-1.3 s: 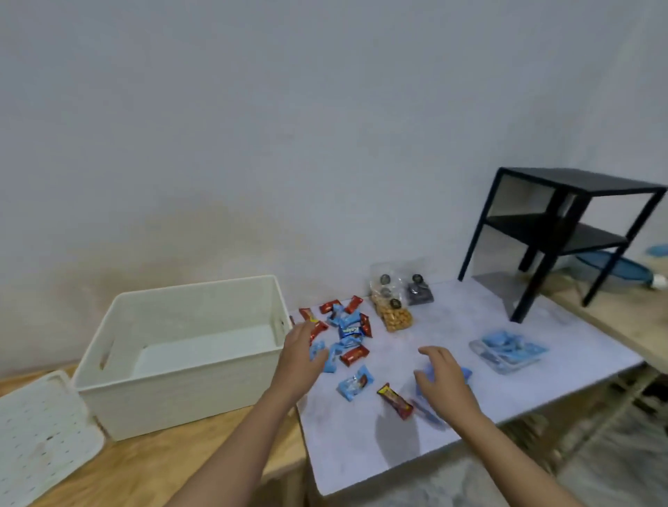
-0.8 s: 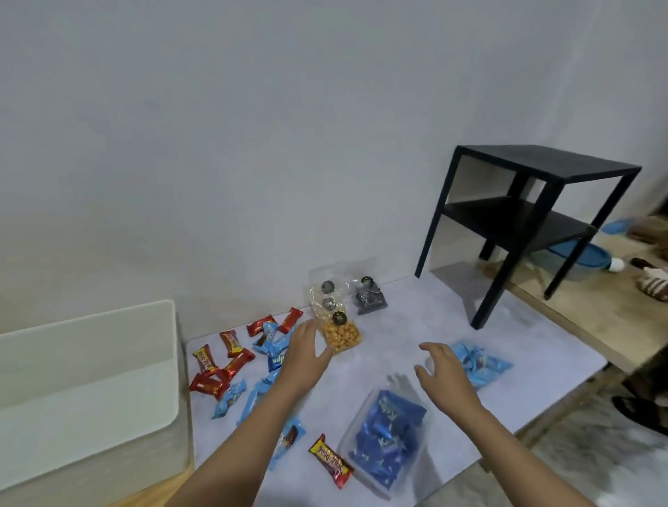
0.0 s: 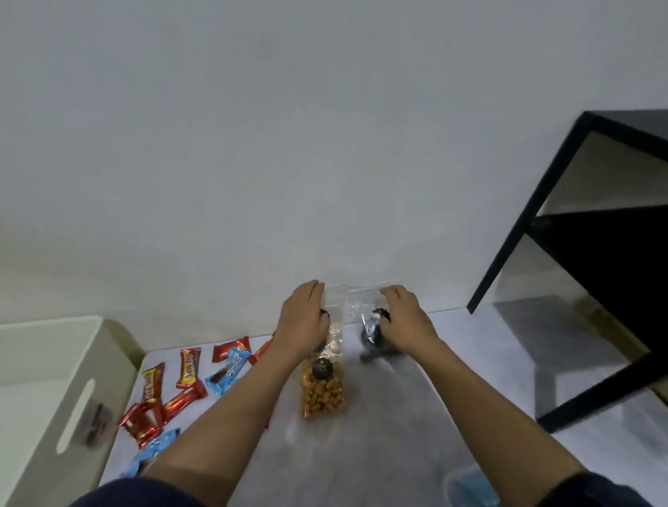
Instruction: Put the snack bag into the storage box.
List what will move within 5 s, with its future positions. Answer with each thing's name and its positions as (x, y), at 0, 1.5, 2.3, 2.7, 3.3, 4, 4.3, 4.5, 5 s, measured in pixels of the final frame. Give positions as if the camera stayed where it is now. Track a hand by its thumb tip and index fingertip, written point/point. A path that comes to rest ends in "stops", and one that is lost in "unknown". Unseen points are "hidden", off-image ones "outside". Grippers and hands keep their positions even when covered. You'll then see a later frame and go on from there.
clear bag of pastel candies: (328, 320) (285, 281) outside (54, 428) (75, 396) (67, 397) stops
clear bag of dark snacks: (375, 330) (364, 291) outside (68, 378) (86, 365) (78, 368) stops
left hand: (325, 309)/(321, 278) (249, 234)/(258, 228) outside (4, 407)/(41, 399) (36, 366)/(49, 359) (201, 337)/(209, 310) (273, 337)/(270, 324) (290, 329)/(283, 323) (303, 322)/(306, 323)
right hand: (384, 314)/(382, 289) (377, 236)/(369, 237) outside (52, 353)/(42, 351) (83, 334)/(83, 329) (278, 336)/(277, 323) (331, 344)/(336, 320) (333, 338)/(338, 320) (346, 349)/(346, 341)

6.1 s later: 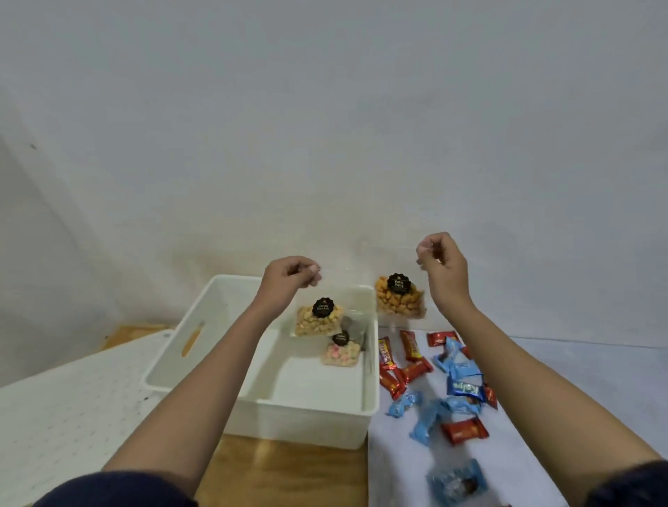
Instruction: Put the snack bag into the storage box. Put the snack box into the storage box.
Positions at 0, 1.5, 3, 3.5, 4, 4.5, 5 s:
clear bag of pale nuts: (318, 315) (343, 353) hidden hidden hidden hidden hidden
clear bag of orange snacks: (400, 293) (337, 377) stops
clear tub of light blue snacks: outside outside outside outside outside (625, 492) (622, 498)
left hand: (316, 269)/(322, 271) (325, 332)/(326, 327) outside/(594, 495) outside outside outside outside/(621, 485)
right hand: (424, 250)/(424, 251) (373, 329)/(366, 314) outside outside outside outside outside

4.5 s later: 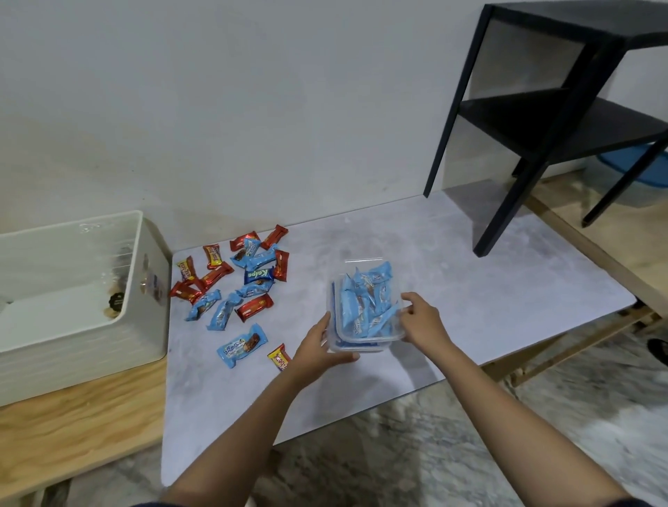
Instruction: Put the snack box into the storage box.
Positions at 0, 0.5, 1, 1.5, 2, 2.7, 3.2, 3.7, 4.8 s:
clear tub of dark blue snacks: (355, 330) (358, 329) (306, 279) (115, 255) (54, 318) (89, 326) (69, 325) (34, 337) (25, 334)
clear tub of light blue snacks: (367, 302) (358, 306) (296, 258) (67, 232) (1, 298) (44, 306) (24, 307) outside outside
left hand: (360, 351)/(348, 316) (346, 328)/(330, 296) (280, 290)/(263, 254) (27, 270)/outside outside outside outside outside (213, 361)/(213, 322)
right hand: (404, 314)/(397, 297) (378, 323)/(386, 292) (319, 280)/(329, 238) (75, 245)/(83, 197) outside/(14, 267) (16, 324)/(54, 280) outside/(31, 281) outside (254, 341)/(281, 312)

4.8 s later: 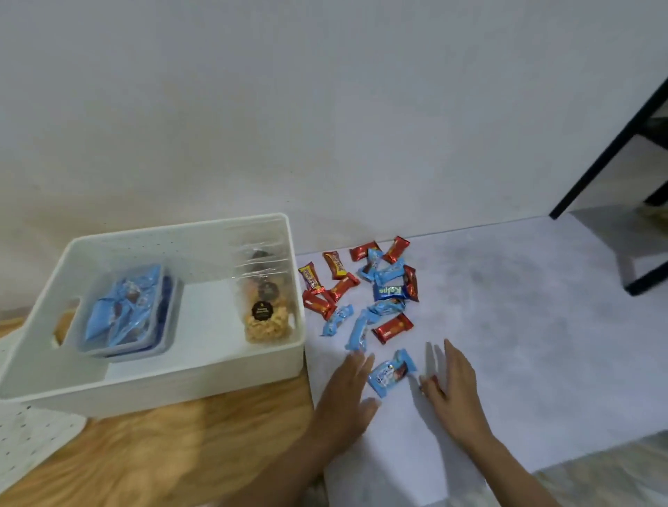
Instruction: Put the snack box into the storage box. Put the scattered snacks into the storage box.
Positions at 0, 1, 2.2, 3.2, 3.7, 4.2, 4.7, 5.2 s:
large bunch of blue and red wrapped snacks: (378, 308) (367, 277) (367, 261) (205, 330) stops
handful of red wrapped snacks: (322, 282) (322, 282) (322, 282) (322, 282) (322, 282) (322, 282) (342, 263) (334, 258)
left hand: (378, 391)/(372, 346) (359, 284)/(328, 257) (359, 259)/(353, 253) (166, 298)/(149, 267) (277, 237)/(268, 207) (367, 308)/(351, 284) (364, 280)/(351, 255) (355, 261)/(340, 246)
right hand: (420, 374)/(442, 343) (375, 284)/(390, 248) (390, 255)/(392, 242) (198, 303)/(190, 264) (329, 260)/(329, 234) (393, 329)/(401, 307) (383, 279)/(385, 258) (370, 259)/(369, 252)

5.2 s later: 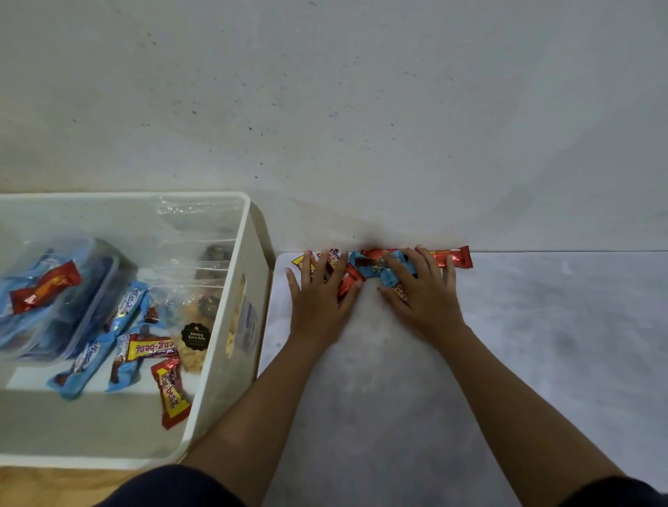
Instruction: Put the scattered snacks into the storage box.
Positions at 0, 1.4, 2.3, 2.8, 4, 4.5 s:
handful of red wrapped snacks: (329, 270) (335, 270) (339, 272) (342, 278) (343, 285) (340, 297)
handful of blue and red wrapped snacks: (405, 270) (410, 278) (408, 282) (409, 292) (410, 305) (415, 316)
left hand: (358, 280)/(345, 250) (368, 282)/(374, 252) (372, 280)/(375, 256) (373, 284)/(371, 273) (375, 301)/(365, 274) (355, 305)/(350, 296)
right hand: (383, 281)/(388, 264) (389, 295)/(404, 274) (397, 294)/(404, 267) (386, 301)/(399, 290) (398, 322)/(410, 309) (399, 336)/(414, 311)

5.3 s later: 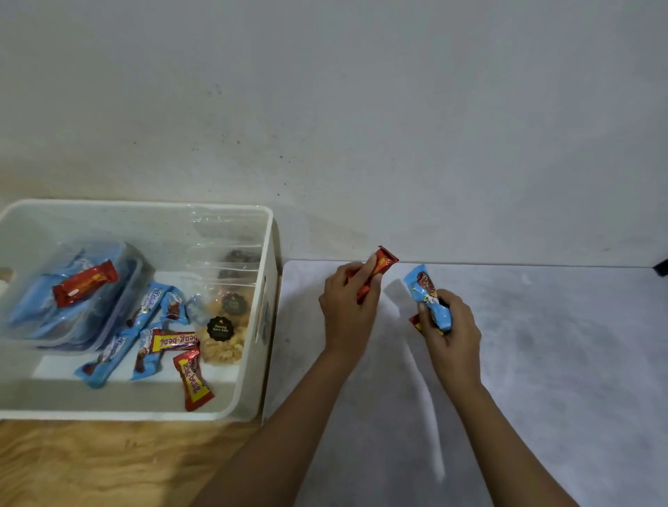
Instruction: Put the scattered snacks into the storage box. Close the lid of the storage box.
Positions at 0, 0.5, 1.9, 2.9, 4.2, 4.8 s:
handful of red wrapped snacks: (368, 272) (130, 177) hidden hidden hidden hidden
handful of blue and red wrapped snacks: (429, 298) (266, 216) hidden hidden hidden hidden
white perforated lid: hidden outside outside outside (52, 355) (82, 308)
left hand: (377, 276)/(374, 258) (151, 178)/(126, 129) outside outside outside outside
right hand: (420, 307)/(427, 295) (264, 238)/(263, 178) outside outside (198, 473)/(215, 438) (234, 364)/(233, 356)

